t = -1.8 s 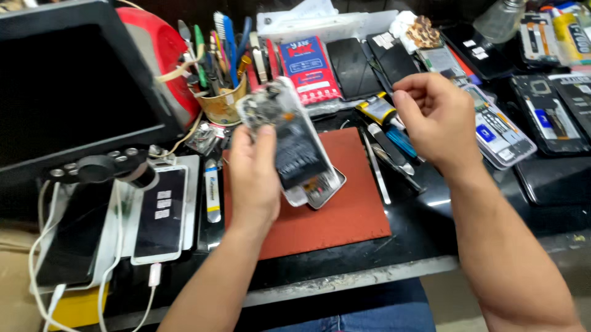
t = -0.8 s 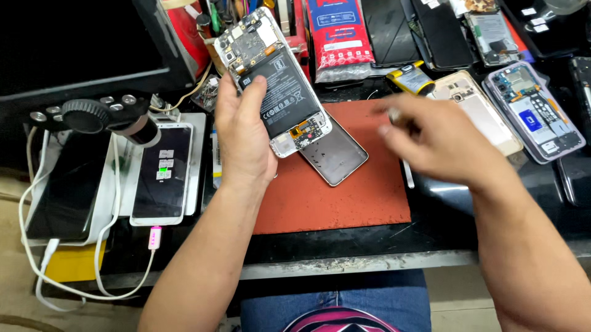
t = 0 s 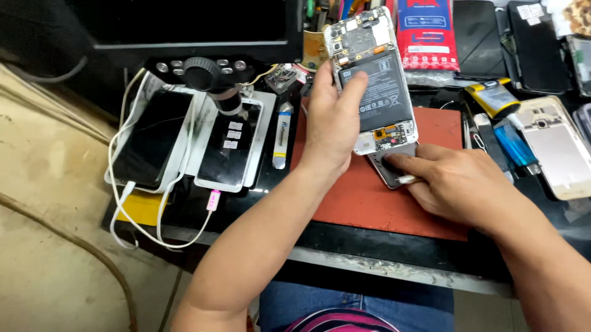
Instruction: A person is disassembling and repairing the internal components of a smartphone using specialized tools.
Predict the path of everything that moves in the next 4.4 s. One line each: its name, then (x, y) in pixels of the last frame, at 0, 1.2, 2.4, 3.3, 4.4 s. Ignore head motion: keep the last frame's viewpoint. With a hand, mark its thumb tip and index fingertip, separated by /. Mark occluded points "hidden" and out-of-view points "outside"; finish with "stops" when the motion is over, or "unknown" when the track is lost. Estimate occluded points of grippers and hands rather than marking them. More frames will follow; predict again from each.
craft knife with taped handle: (408, 179) hidden (445, 129) (453, 152) (438, 137)
right hand: (411, 177)/(388, 156) (444, 172)/(407, 144) (450, 152)/(424, 139) (455, 162)/(440, 146) (454, 165)/(412, 152)

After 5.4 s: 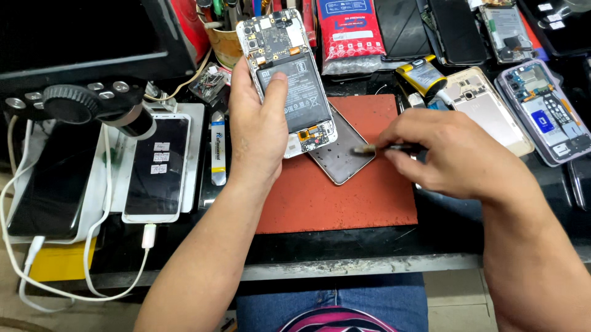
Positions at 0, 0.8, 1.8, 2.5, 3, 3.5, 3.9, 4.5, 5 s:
opened white smartphone with exposed battery: (286, 83) (306, 87) (348, 110) (354, 97) (357, 98) (360, 90) (360, 92) (358, 90) (367, 94)
craft knife with taped handle: (386, 148) (393, 114) (399, 117) (433, 82) (433, 84) (432, 91) (424, 85) (421, 87) (433, 84)
left hand: (279, 75)/(272, 49) (298, 79)/(256, 31) (353, 103)/(358, 102) (341, 122)/(372, 107) (342, 126)/(372, 109) (347, 141)/(375, 115) (345, 142)/(374, 120) (349, 145)/(374, 117) (354, 118)/(381, 97)
right hand: (392, 153)/(377, 149) (414, 117)/(403, 108) (409, 120)/(400, 111) (440, 90)/(438, 88) (439, 93)/(438, 89) (463, 80)/(455, 50) (454, 82)/(446, 57) (448, 82)/(439, 59) (454, 86)/(448, 64)

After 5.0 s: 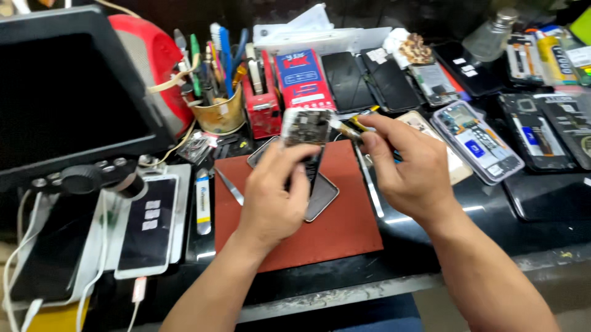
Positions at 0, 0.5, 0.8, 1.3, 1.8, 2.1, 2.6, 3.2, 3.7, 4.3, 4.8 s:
opened white smartphone with exposed battery: (306, 148) (250, 136) (250, 134) (243, 133) (224, 126) (224, 124) (230, 128) (286, 139) (287, 133) (289, 141) (293, 141)
craft knife with taped handle: (356, 135) (348, 134) (339, 168) (331, 156) (302, 165) (298, 155) (291, 138) (333, 199) (326, 208) stops
small black speaker module: hidden hidden hidden hidden hidden hidden hidden (299, 177) (290, 182) (300, 186) (301, 190)
left hand: (300, 166)/(316, 148) (246, 137)/(207, 111) (248, 135)/(220, 112) (240, 132)/(211, 110) (212, 126)/(181, 104) (217, 127)/(194, 111) (216, 132)/(204, 112) (272, 158)/(257, 120) (280, 178)/(258, 117) (273, 180)/(266, 114) (282, 186)/(271, 113)
right hand: (370, 135)/(363, 120) (358, 143)/(350, 121) (342, 172)/(330, 165) (337, 161)/(314, 148) (296, 176)/(300, 167) (256, 180)/(275, 168) (284, 143)/(288, 149) (312, 166)/(307, 169) (313, 182)/(298, 183) (316, 196)/(302, 190) (314, 199)/(299, 194)

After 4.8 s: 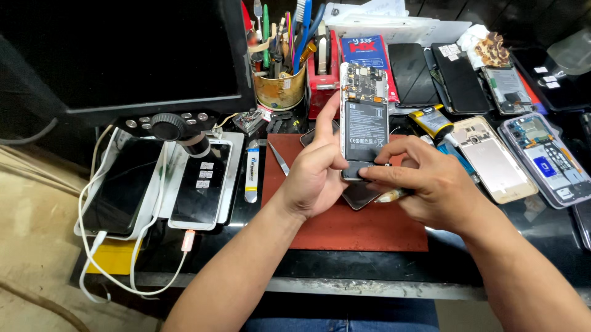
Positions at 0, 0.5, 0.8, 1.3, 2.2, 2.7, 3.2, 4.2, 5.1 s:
opened white smartphone with exposed battery: (365, 122) (367, 116) (362, 104) (368, 99) (367, 96) (379, 108) (389, 124) (402, 88) (351, 81)
craft knife with taped handle: (390, 196) (382, 192) (446, 147) (421, 148) (407, 136) (416, 131) (433, 123) (432, 81) (279, 159)
white smartphone with three stickers on screen: (202, 184) (202, 184) (202, 184) (202, 184) (202, 184) (202, 184) (202, 184) (220, 180) (227, 210)
white charging cable with glowing plug: (187, 242) (187, 242) (187, 242) (187, 242) (187, 242) (187, 242) (187, 242) hidden (192, 285)
small black speaker module: (362, 172) (369, 166) (372, 158) (373, 153) (371, 152) (382, 164) (394, 174) (402, 121) (362, 106)
left hand: (347, 164)/(345, 90) (362, 164)/(339, 89) (360, 156)/(325, 79) (365, 159)/(331, 77) (370, 148)/(366, 130) (373, 156)/(375, 136) (375, 161)/(374, 165) (216, 201)/(206, 180) (184, 226)/(226, 212)
right hand: (373, 183)/(361, 175) (396, 171)/(364, 166) (416, 138)/(407, 151) (386, 151)/(390, 176) (390, 146)/(406, 160) (397, 140)/(399, 145) (412, 131)/(404, 121) (414, 86)/(415, 101) (255, 182)/(248, 155)

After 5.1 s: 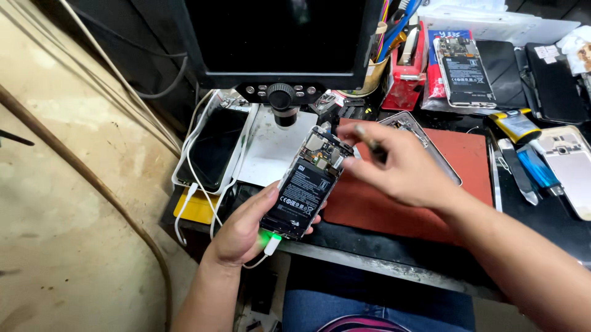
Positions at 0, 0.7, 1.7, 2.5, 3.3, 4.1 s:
craft knife with taped handle: (369, 142) (360, 147) (360, 174) (363, 173) (362, 173) (460, 141)
white smartphone with three stickers on screen: (306, 184) (312, 186) (307, 180) (310, 177) (310, 179) (287, 167)
left hand: (278, 190)/(311, 185) (282, 203)/(312, 189) (313, 214)/(293, 169) (322, 213)/(288, 167) (324, 214)/(284, 167) (299, 192)/(262, 151)
right hand: (345, 161)/(338, 135) (337, 168)/(335, 148) (333, 185)/(334, 193) (336, 185)/(338, 191) (336, 183)/(337, 192) (435, 153)/(433, 154)

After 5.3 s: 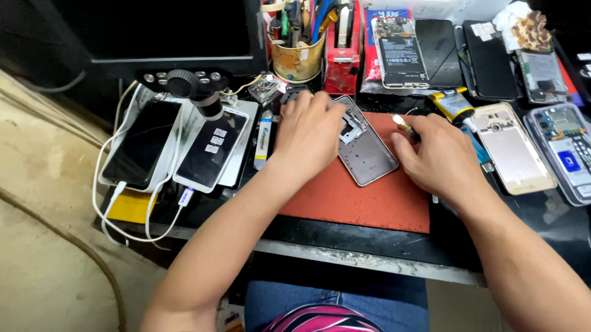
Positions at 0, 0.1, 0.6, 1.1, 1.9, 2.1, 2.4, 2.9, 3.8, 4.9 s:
craft knife with taped handle: (406, 128) (407, 129) (401, 129) (407, 124) (410, 124) (403, 131) (403, 133) (403, 131) (397, 147) (388, 161)
black and silver motherboard cover: (350, 126) (356, 125) (348, 127) (331, 112) (338, 102) (336, 98) (332, 97) (327, 96) (331, 118) (330, 122)
left hand: (338, 127)/(338, 114) (359, 129)/(345, 110) (357, 132)/(342, 94) (339, 107)/(338, 95) (360, 111)/(340, 84) (358, 104)/(335, 85) (331, 83)/(341, 87) (311, 69)/(346, 81) (342, 125)/(319, 95) (340, 134)/(323, 96)
right hand: (395, 139)/(403, 126) (397, 138)/(399, 121) (388, 139)/(397, 132) (397, 132)/(402, 120) (410, 132)/(411, 117) (402, 131)/(396, 119) (404, 134)/(399, 125) (403, 136)/(398, 119) (398, 156)/(395, 142) (388, 170)/(382, 158)

